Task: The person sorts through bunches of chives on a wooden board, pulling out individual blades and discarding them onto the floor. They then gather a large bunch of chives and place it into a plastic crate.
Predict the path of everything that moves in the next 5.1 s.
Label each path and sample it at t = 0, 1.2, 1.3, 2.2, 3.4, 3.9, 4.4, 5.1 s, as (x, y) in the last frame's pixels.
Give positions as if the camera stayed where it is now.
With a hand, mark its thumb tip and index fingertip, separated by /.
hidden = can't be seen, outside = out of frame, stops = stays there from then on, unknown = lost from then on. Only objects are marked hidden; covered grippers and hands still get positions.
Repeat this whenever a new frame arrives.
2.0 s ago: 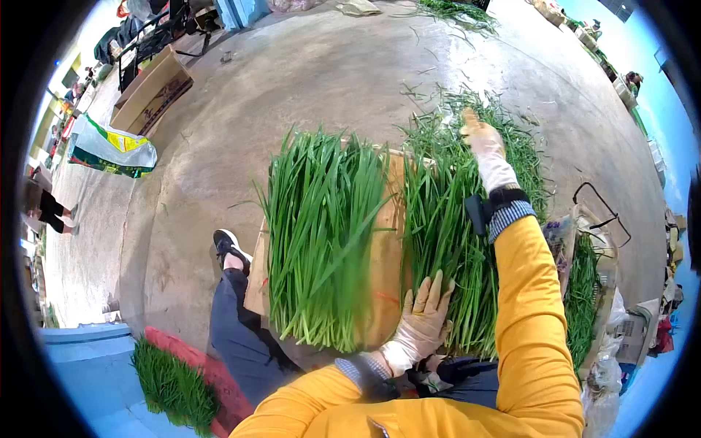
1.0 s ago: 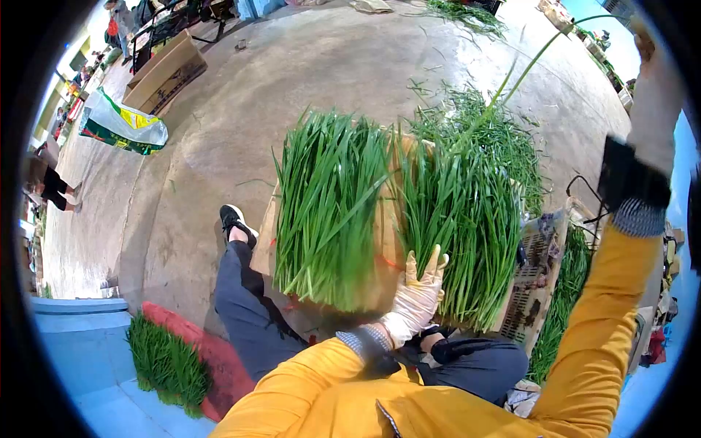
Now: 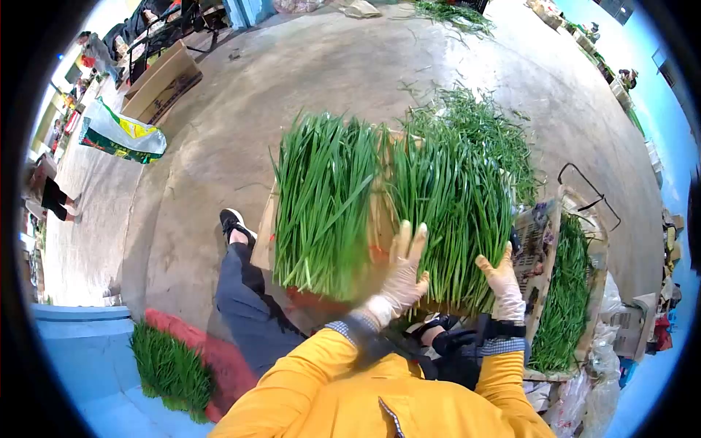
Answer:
single chive blade: hidden hidden hidden hidden hidden (444, 300) (501, 373) hidden
left hand: (419, 268)/(422, 224) (434, 249)/(443, 204) (459, 254)/(486, 226) (448, 264)/(473, 249) unknown
right hand: (476, 255)/(510, 239) (506, 287)/(510, 277) (509, 286)/(509, 273) (487, 293)/(495, 271) (457, 303)/(454, 294) (452, 316)/(449, 308) (530, 374)/(517, 368) (436, 301)/(433, 290)

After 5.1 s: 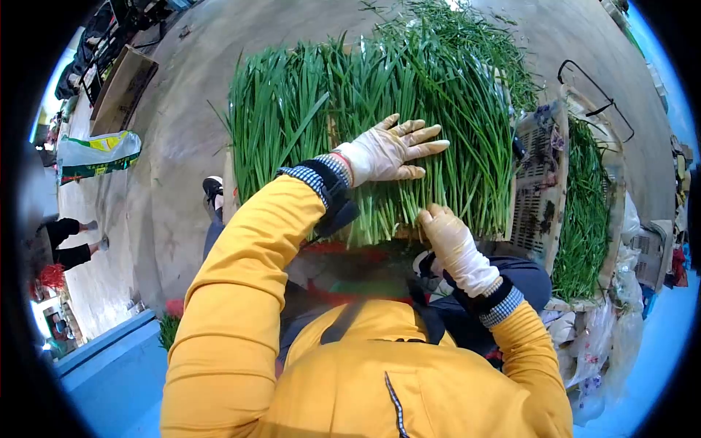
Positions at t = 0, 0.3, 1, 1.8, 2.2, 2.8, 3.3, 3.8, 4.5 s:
large bunch of chives: (427, 137) (427, 137) (427, 137) (427, 137) (427, 137) (427, 109) (432, 108) (428, 121) (423, 140)
right hand: (430, 226)/(424, 214) (404, 225)/(400, 220) (428, 252)/(428, 218) (433, 236)/(439, 237) (520, 136)/(526, 97) (444, 166)/(485, 123) (474, 165)/(490, 134) (476, 141)/(495, 120) (485, 148)/(497, 137)

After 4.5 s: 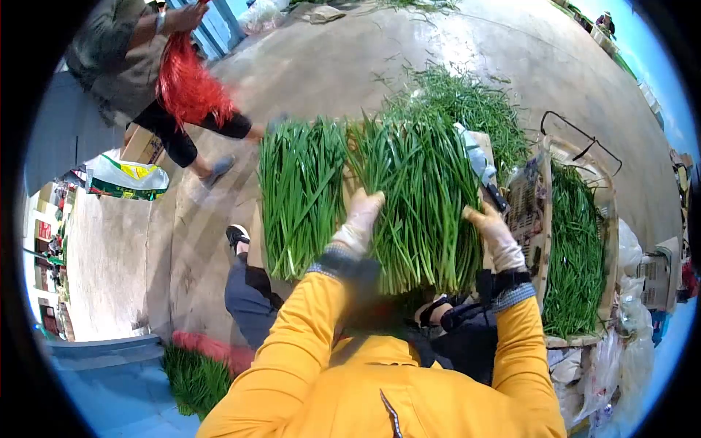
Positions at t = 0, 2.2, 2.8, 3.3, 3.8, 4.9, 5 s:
large bunch of chives: (422, 203) (433, 124) (397, 187) (428, 118) (331, 10) (411, 165) (398, 179)
black-handled cleaver: (480, 166) (480, 166) (480, 166) (469, 150) (460, 139) (473, 144) (473, 148)
left hand: (384, 187)/(377, 187) (424, 152)/(418, 126) (364, 205)/(375, 181) (417, 68)/(419, 60) unknown
right hand: (464, 205)/(479, 194) (460, 129)/(469, 67) (391, 180)/(395, 151) (526, 152)/(523, 122) (455, 171)/(452, 162) (491, 178)/(489, 161) (510, 183)/(505, 162)

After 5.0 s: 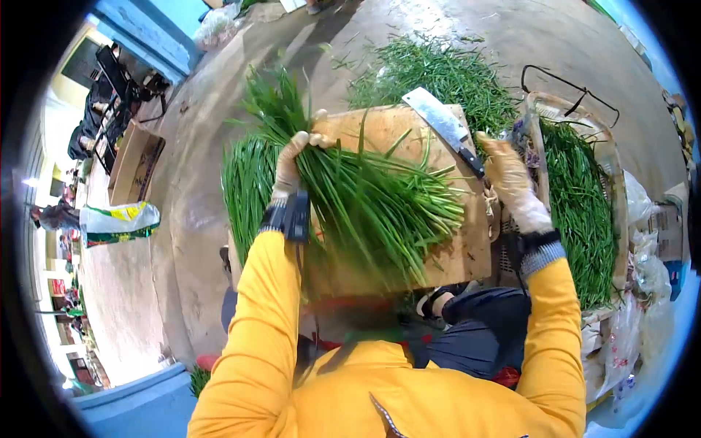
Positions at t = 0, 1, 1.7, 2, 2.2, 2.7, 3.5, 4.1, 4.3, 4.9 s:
large bunch of chives: (350, 186) (340, 194) (344, 194) (341, 195) (342, 197) (346, 195) (347, 201) (345, 196) (345, 194) (344, 200)
single chive blade: hidden (407, 236) (492, 196) hidden hidden hidden hidden hidden hidden hidden
left hand: (298, 130)/(314, 115) (283, 145)/(300, 128) (296, 137)/(311, 128) (297, 136)/(316, 123) (293, 140)/(296, 143) (293, 141)/(295, 145) (296, 140)/(303, 140) (300, 135)/(307, 135) (300, 137)/(307, 134) (296, 142)/(301, 145)
right hand: (491, 160)/(481, 136) (425, 229)/(423, 207) (502, 143)/(497, 140) (402, 243)/(408, 222) (436, 240)/(432, 222) (403, 267)/(394, 243) (417, 280)/(412, 271) (424, 183)/(428, 175) (374, 235)/(383, 230) (502, 182)/(489, 173)

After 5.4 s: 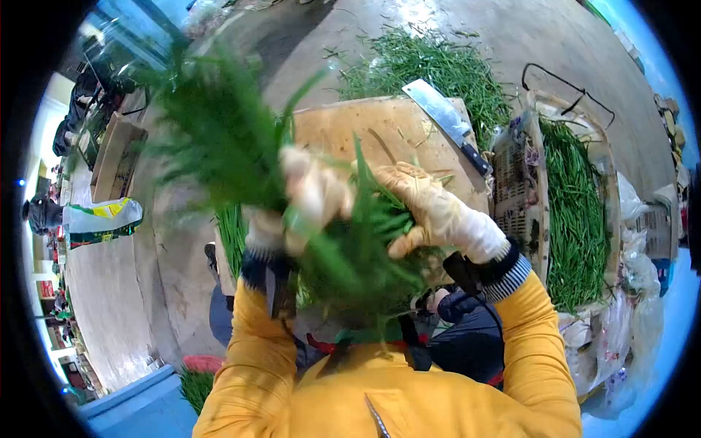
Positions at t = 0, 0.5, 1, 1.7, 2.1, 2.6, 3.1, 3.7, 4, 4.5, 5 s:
large bunch of chives: (307, 203) (298, 263) (387, 204) (370, 203) stops
single chive blade: hidden hidden hidden hidden hidden hidden hidden hidden (434, 220) (508, 303) (530, 13)
left hand: (267, 216)/(289, 213) (243, 298)/(266, 310) (326, 165)/(360, 153) (348, 124)/(351, 128) (338, 119)/(365, 110) (346, 119)/(371, 111) (320, 171)/(283, 155) (344, 204)/(300, 178) (426, 195)/(437, 156) (431, 199)/(433, 172) (328, 217)/(312, 183)
right hand: (386, 243)/(362, 164) (376, 147)/(369, 124) (487, 263)/(456, 190) (465, 282)/(459, 291) (547, 224)/(544, 216) (431, 228)/(435, 216) (469, 224)/(476, 217) (454, 220)/(448, 200) (459, 227)/(441, 198) (624, 331)/(625, 310) (530, 75)/(534, 63)

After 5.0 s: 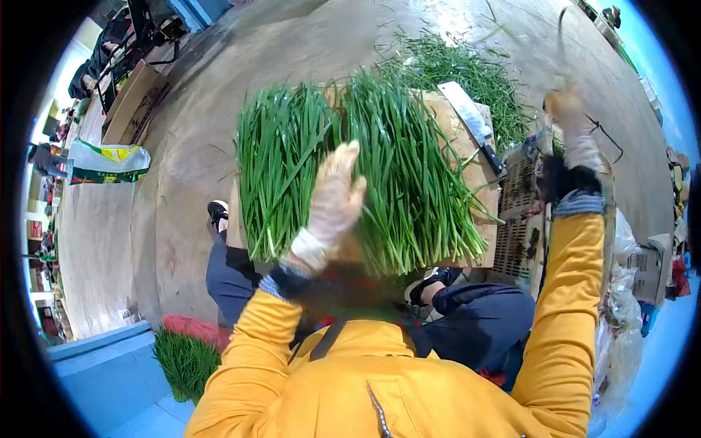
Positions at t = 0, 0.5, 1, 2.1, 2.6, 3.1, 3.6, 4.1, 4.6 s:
left hand: (361, 177)/(355, 142) (368, 202)/(369, 154) (423, 194)/(438, 163) (422, 196)/(437, 165) (421, 194)/(436, 164) (392, 174)/(426, 162) (326, 218)/(336, 195) (418, 211)/(434, 179) (338, 202)/(348, 172)
right hand: (553, 96)/(558, 86) (442, 228)/(432, 221) (482, 314)/(470, 306) (515, 188)/(520, 174) (474, 309)/(460, 305) (426, 209)/(423, 214) (463, 216)/(459, 209) (467, 263)/(457, 262) (442, 193)/(447, 165)

